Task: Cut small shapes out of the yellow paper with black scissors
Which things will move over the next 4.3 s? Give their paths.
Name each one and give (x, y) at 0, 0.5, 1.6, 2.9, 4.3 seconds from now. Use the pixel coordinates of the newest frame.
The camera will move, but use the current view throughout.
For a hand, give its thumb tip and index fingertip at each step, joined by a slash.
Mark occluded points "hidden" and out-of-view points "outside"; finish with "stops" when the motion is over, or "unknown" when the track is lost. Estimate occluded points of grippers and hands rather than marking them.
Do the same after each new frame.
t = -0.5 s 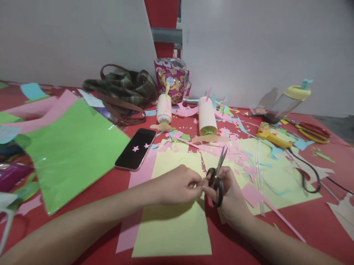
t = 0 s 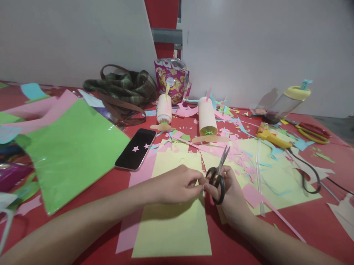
small yellow paper scrap: hidden hidden (180, 172) (183, 169) (203, 168)
left hand: (200, 187)/(203, 196) (199, 186)/(200, 195) (161, 151)/(165, 152) (176, 176)/(175, 178) (204, 180)/(203, 185)

